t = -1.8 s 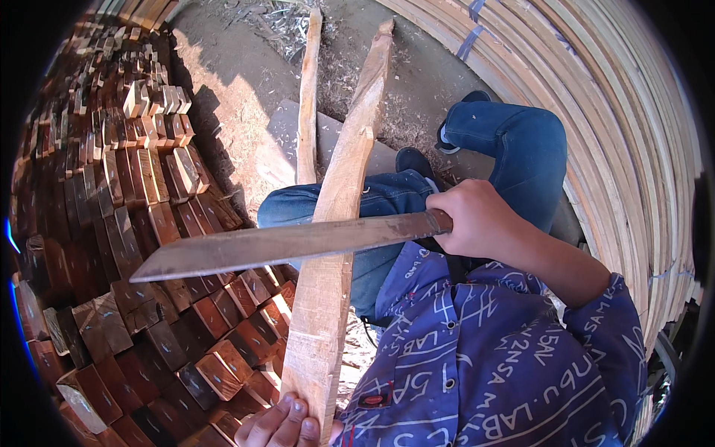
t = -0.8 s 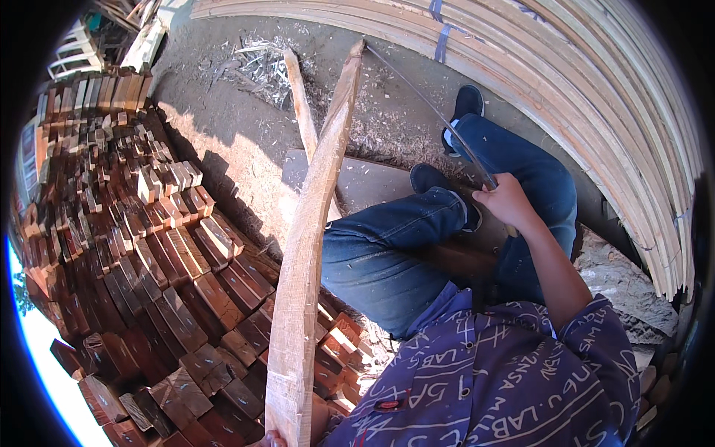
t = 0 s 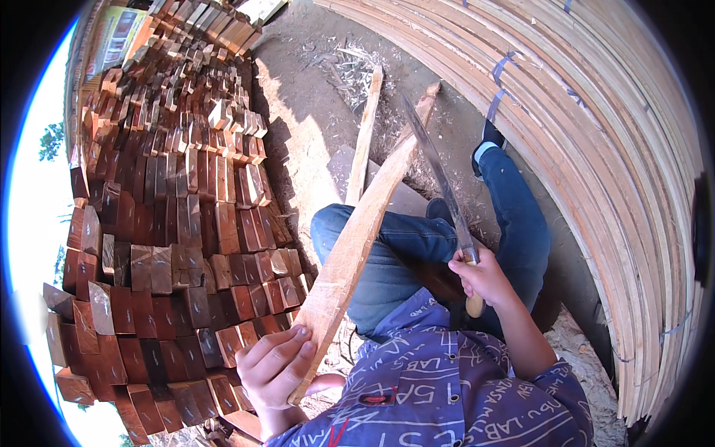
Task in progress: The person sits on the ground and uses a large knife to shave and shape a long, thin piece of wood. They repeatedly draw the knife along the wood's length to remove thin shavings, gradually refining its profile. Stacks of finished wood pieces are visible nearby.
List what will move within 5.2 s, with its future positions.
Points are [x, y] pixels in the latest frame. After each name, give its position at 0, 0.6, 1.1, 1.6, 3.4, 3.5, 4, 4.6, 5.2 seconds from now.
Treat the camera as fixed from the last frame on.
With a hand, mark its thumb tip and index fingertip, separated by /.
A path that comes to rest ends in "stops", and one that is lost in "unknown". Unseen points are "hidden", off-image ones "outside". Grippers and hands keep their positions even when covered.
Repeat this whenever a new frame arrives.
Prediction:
large knife with wooden handle: [444, 184] [486, 207] [418, 205] [403, 203] [347, 229] [420, 172] [366, 191] [392, 176] [352, 217]
long tapered flat piece of wood: [363, 223] [354, 255] [335, 255] [340, 254] [334, 240] [320, 239] [332, 226] [344, 220] [332, 228]
left hand: [346, 377]/[310, 348] [350, 365]/[317, 348] [309, 331]/[292, 324] [324, 348]/[309, 340] [332, 361]/[308, 346] [324, 357]/[297, 341] [323, 362]/[294, 339] [328, 355]/[300, 335] [306, 345]/[281, 326]
right hand: [450, 263]/[459, 266] [483, 269]/[490, 268] [437, 305]/[451, 315] [435, 261]/[449, 262] [430, 262]/[438, 255] [453, 238]/[462, 239] [416, 260]/[429, 259] [422, 248]/[433, 246] [417, 252]/[426, 248]

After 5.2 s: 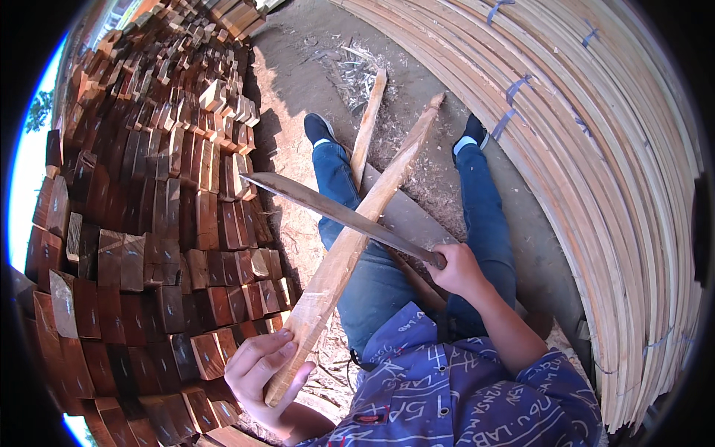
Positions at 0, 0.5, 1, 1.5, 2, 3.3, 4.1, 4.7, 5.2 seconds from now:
large knife with wooden handle: [357, 222] [375, 185] [452, 208] [423, 168] [345, 203] [361, 206] [412, 187] [423, 157] [407, 166]
long tapered flat piece of wood: [356, 232] [352, 244] [354, 238] [367, 234] [372, 248] [363, 257] [376, 254] [386, 239] [383, 231]
left hand: [322, 370]/[290, 347] [313, 355]/[292, 345] [316, 357]/[296, 344] [327, 359]/[307, 347] [345, 372]/[328, 360] [352, 361]/[334, 349] [363, 367]/[348, 355] [362, 362]/[341, 348] [341, 357]/[320, 348]
right hand: [426, 264]/[434, 260] [410, 260]/[411, 264] [448, 249]/[454, 257] [434, 262]/[439, 263] [427, 263]/[427, 246] [451, 272]/[451, 254] [470, 244]/[471, 231] [476, 229]/[476, 218] [460, 228]/[460, 213]

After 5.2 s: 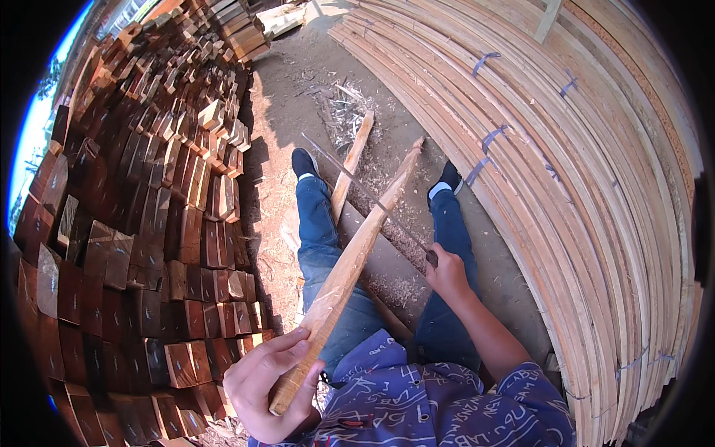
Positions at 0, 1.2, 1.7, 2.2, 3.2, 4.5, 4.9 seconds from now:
large knife with wooden handle: [380, 206] [365, 208] [374, 206] [379, 203] [350, 217] [323, 269] [346, 267]
long tapered flat piece of wood: [355, 255] [338, 259] [337, 256] [339, 255] [341, 255] [357, 275] [354, 271]
left hand: [315, 360]/[297, 350] [301, 361]/[282, 345] [301, 359]/[280, 342] [300, 362]/[280, 350] [287, 360]/[269, 343] [317, 388]/[325, 379] [317, 393]/[330, 386]
right hand: [425, 264]/[426, 249] [422, 272]/[422, 258] [429, 266]/[429, 251] [431, 258]/[431, 247] [418, 263]/[417, 248] [408, 312]/[405, 299] [427, 298]/[423, 285]

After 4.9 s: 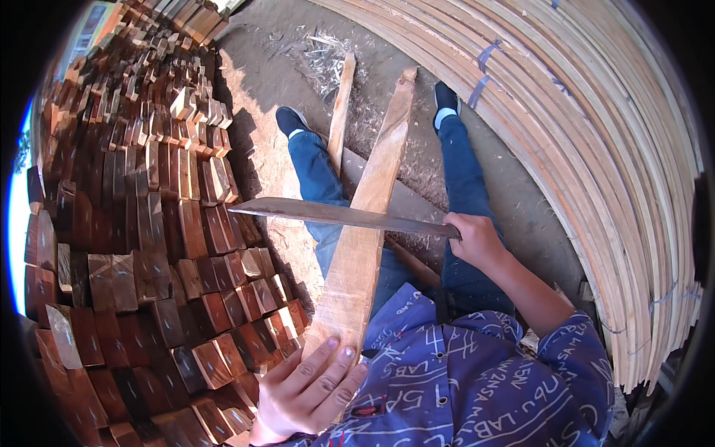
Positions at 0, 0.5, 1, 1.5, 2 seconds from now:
large knife with wooden handle: [357, 218] [355, 206] [352, 198] [358, 189] [337, 208]
long tapered flat piece of wood: [363, 223] [364, 224] [360, 224] [364, 218] [352, 214]
left hand: [345, 373]/[357, 364] [345, 373]/[352, 365] [347, 374]/[352, 368] [347, 375]/[351, 370] [335, 368]/[332, 360]
right hand: [453, 238]/[447, 225] [449, 232]/[445, 218] [447, 227]/[443, 212] [453, 218]/[446, 203] [437, 224]/[432, 212]

